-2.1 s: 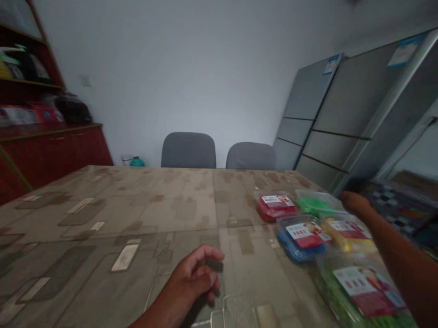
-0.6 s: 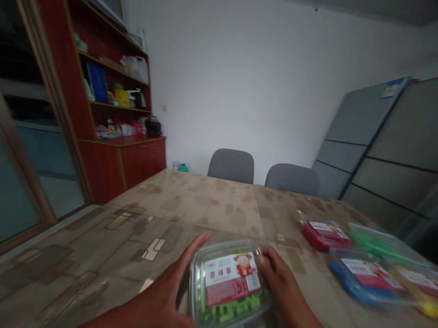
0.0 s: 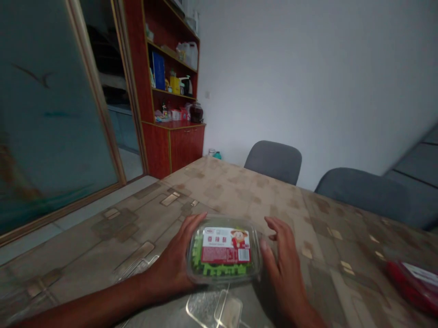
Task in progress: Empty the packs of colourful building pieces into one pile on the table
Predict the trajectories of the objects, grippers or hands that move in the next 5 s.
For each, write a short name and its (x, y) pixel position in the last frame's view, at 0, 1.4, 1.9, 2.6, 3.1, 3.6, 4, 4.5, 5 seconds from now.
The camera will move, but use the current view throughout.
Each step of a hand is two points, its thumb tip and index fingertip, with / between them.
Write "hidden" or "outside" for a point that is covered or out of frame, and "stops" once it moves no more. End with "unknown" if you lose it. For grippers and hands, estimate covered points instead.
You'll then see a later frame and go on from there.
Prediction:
clear plastic tub for lime green pieces: (223, 259) (241, 315) (245, 324) outside outside (233, 283) (226, 259) (209, 233) (199, 197)
clear labelled lid of lime green pack: (224, 248) (242, 306) (246, 318) outside (250, 325) (285, 306) (294, 280) (268, 289) (228, 291)
lime green building pieces: (220, 263) (224, 321) outside outside outside (227, 283) (225, 258) (210, 229) (199, 195)
left hand: (213, 279)/(205, 215) outside/(214, 235) outside/(229, 256) outside/(245, 266) outside/(248, 277) unknown
right hand: (263, 241)/(264, 222) (248, 254)/(240, 248) (235, 263)/(230, 264) (235, 265)/(234, 268) (238, 256)/(241, 269) (287, 235)/(287, 244) (292, 225)/(284, 221) (278, 249)/(285, 257) (259, 262)/(256, 262)

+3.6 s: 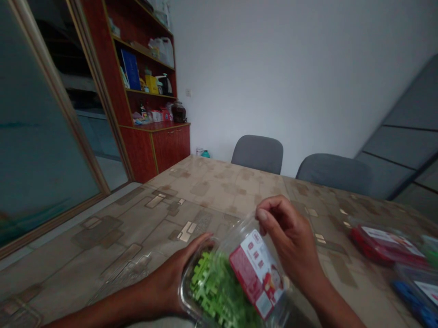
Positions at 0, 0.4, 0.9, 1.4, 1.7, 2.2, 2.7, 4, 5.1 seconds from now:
clear plastic tub for lime green pieces: (214, 265) (209, 246) (194, 227) (183, 195) (193, 197) (193, 200) (192, 203) (241, 181) (242, 184)
clear labelled lid of lime green pack: (253, 272) (271, 254) (252, 267) (216, 275) (192, 282) (177, 285) (169, 288) (103, 256) (103, 256)
lime green building pieces: (211, 267) (209, 246) (195, 223) (183, 193) (193, 195) (193, 199) (192, 202) (213, 231) (213, 231)
right hand: (256, 215)/(256, 222) (267, 208)/(262, 206) (259, 231)/(266, 237) (240, 244)/(239, 246) (221, 258)/(220, 256) (219, 203)/(217, 207) (210, 193)/(210, 195) (256, 191)/(258, 196) (279, 208)/(278, 211)

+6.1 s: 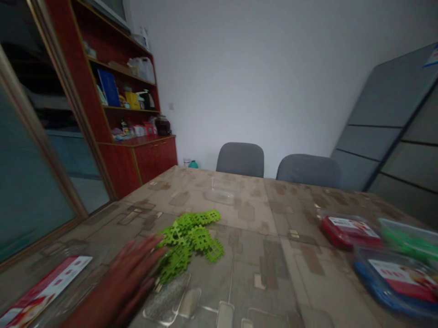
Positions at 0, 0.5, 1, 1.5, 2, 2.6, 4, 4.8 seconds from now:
clear plastic tub for blue pieces: (397, 285) (346, 283) (303, 281) (256, 311) (258, 317) (255, 312) (250, 313) (238, 301)
clear labelled lid of blue pack: (402, 277) (356, 275) (299, 272) (250, 292) (255, 297) (250, 294) (247, 302) (238, 298)
blue gear building pieces: (390, 291) (340, 290) (303, 290) (254, 326) outside (255, 327) (240, 325) (226, 305)
left hand: (151, 285)/(167, 255) (107, 259)/(118, 241) outside/(210, 262) outside/(225, 255) outside/(223, 257) outside/(223, 254) (220, 285)/(224, 274) (224, 271)/(228, 270)

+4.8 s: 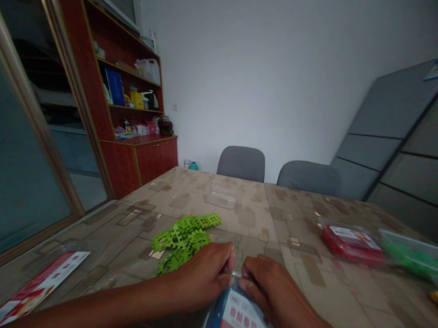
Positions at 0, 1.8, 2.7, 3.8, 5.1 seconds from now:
clear plastic tub for blue pieces: (238, 312) (232, 293) (170, 209) (180, 183) (212, 193)
clear labelled lid of blue pack: (242, 310) (83, 261) stops
blue gear building pieces: (224, 314) (229, 294) (169, 211) (178, 238) (178, 238)
left hand: (225, 279)/(228, 277) (96, 257)/(108, 243) (157, 214)/(160, 190) (162, 175)/(162, 170) (210, 197)/(209, 190)
right hand: (240, 281)/(248, 289) (249, 258)/(248, 272) (228, 236)/(224, 236) (206, 210)/(209, 200) (271, 209)/(272, 204)

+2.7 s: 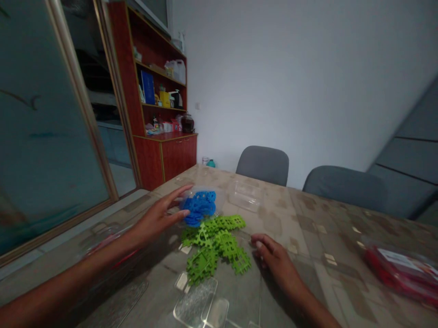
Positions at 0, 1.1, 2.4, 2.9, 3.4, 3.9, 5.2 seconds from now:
clear plastic tub for blue pieces: (201, 206) (208, 181) (236, 193) stops
blue gear building pieces: (199, 208) (208, 238) stops
clear plastic tub for red pieces: (404, 273) (404, 273) (404, 273) (404, 273) (404, 273) (308, 291) (270, 324)
clear labelled lid of red pack: (409, 265) (409, 265) (409, 265) (409, 265) (409, 265) (310, 281) (273, 319)
red building pieces: (401, 277) (401, 277) (401, 277) (401, 277) (401, 277) (306, 298) outside
left hand: (190, 210)/(192, 186) (194, 172)/(193, 167) (234, 197)/(233, 190) (322, 308)/(337, 308) (348, 303)/(356, 296) (280, 250)/(277, 247) (245, 279)/(242, 277)
right hand: (257, 241)/(250, 240) (233, 210)/(235, 201) (301, 217)/(303, 212) outside unknown

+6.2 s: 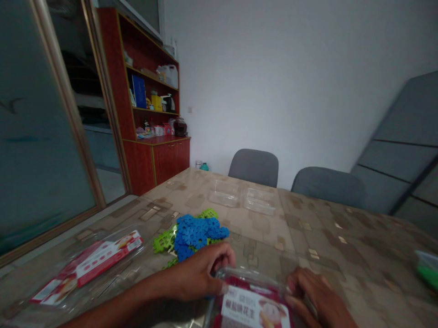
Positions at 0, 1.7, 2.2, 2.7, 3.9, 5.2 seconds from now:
clear plastic tub for red pieces: (250, 308) hidden (263, 287) (254, 242) (198, 202) (248, 195)
clear labelled lid of red pack: (253, 306) hidden hidden (112, 256) (107, 254) (107, 254)
red building pieces: (248, 311) hidden (263, 284) (253, 242) (191, 213) (197, 223)

